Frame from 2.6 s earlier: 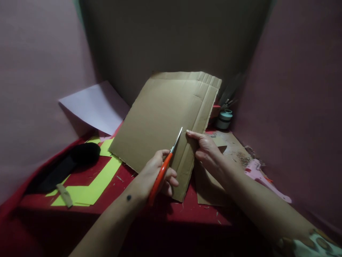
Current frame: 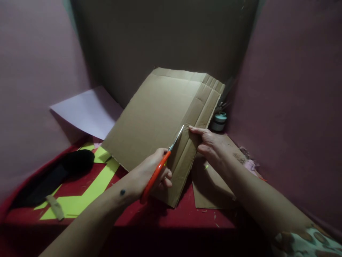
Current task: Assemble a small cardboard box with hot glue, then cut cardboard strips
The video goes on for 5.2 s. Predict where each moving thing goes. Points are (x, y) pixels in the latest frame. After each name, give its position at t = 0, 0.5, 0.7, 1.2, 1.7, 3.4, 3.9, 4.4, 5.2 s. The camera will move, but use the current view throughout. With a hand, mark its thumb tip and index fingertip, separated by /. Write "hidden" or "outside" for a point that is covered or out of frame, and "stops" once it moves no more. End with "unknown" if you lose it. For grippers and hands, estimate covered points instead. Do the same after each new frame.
orange-handled scissors: (167, 155) (173, 151) (172, 151) (173, 147) (172, 152) (172, 155) (175, 152) (172, 153) (175, 149)
large cardboard sheet: (163, 125) (168, 125) (172, 120) (164, 120) (165, 121) hidden hidden (159, 138) (159, 139)
left hand: (174, 161)/(173, 157) (179, 157)/(175, 146) (178, 155)/(176, 147) (182, 164)/(177, 143) (179, 156)/(173, 148) (175, 172)/(177, 164) (181, 160)/(182, 152) (174, 167)/(177, 152) (181, 157)/(180, 148)

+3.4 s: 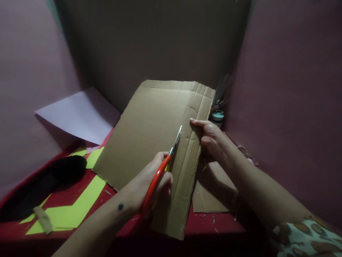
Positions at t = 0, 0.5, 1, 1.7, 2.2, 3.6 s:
orange-handled scissors: (167, 159) (170, 155) (168, 157) (171, 152) (168, 148) (171, 139)
left hand: (171, 177)/(173, 168) (177, 164)/(178, 154) (170, 172)/(173, 155) (176, 160)/(176, 150) (174, 164)/(179, 149) (179, 151)/(180, 139)

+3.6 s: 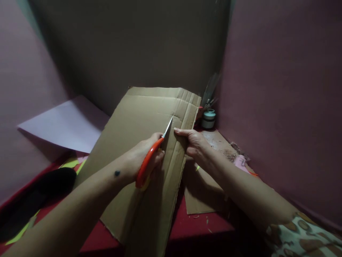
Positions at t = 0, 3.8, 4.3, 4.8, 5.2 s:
orange-handled scissors: (159, 143) (84, 227) (141, 182) (148, 171) (150, 171)
large cardboard sheet: (140, 143) (172, 78) (161, 95) (171, 99) (171, 101)
left hand: (167, 155)/(169, 142) (96, 237)/(104, 205) (148, 191)/(148, 173) (154, 171)/(156, 177) (152, 171)/(157, 179)
right hand: (173, 131)/(174, 130) (169, 152)/(172, 156) (167, 131)/(172, 134) (172, 136)/(178, 140) (174, 140)/(178, 140)

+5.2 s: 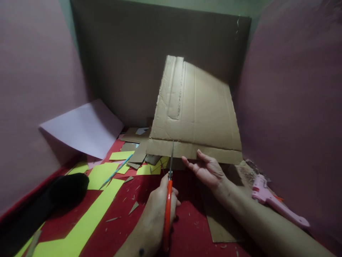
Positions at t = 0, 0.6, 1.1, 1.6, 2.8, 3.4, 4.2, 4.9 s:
orange-handled scissors: (170, 184) (171, 188) (173, 188) (173, 186) (171, 185) (172, 178) (172, 173) (170, 169)
large cardboard sheet: (196, 113) (194, 120) (193, 121) (193, 121) (192, 119) (191, 121) (193, 120) (194, 112)
left hand: (172, 185)/(178, 194) (174, 184)/(180, 191) (175, 183)/(180, 196) (172, 185)/(179, 199) (172, 182)/(177, 200) (174, 182)/(176, 183) (174, 174)/(173, 183) (171, 174)/(174, 177)
right hand: (194, 152)/(201, 153) (195, 153)/(202, 155) (195, 152)/(201, 154) (195, 152)/(202, 153) (193, 153)/(202, 156) (192, 154)/(200, 155) (193, 154)/(202, 156) (190, 156)/(198, 159)

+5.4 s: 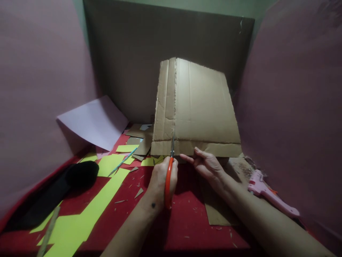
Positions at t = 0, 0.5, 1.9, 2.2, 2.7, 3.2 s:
orange-handled scissors: (171, 162) (169, 159) (167, 152) (168, 152) (167, 155) (165, 152)
left hand: (175, 162)/(178, 166) (172, 165)/(173, 167) (170, 160)/(171, 148) (171, 156)/(170, 148) (172, 157)/(171, 150) (172, 157)/(171, 147)
right hand: (193, 149)/(201, 151) (191, 150)/(198, 153) (190, 152)/(196, 156) stops

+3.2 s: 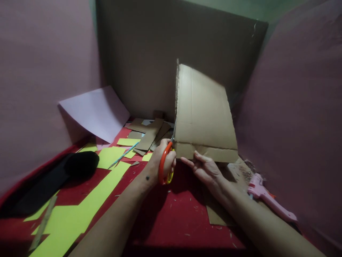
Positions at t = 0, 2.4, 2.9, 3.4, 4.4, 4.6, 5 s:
orange-handled scissors: (169, 148) hidden hidden (164, 175) (147, 152) (164, 167) (177, 181)
large cardboard sheet: (204, 116) (147, 116) (67, 114) (70, 122) stops
long cardboard strip: hidden hidden (158, 147) (158, 147) (188, 133) (210, 122) (234, 112)
right hand: (193, 153)/(200, 154) (128, 155)/(124, 150) (52, 174)/(82, 142) (136, 150)/(137, 142) (197, 160)/(194, 148) (204, 159)/(203, 145) (205, 164)/(205, 150)

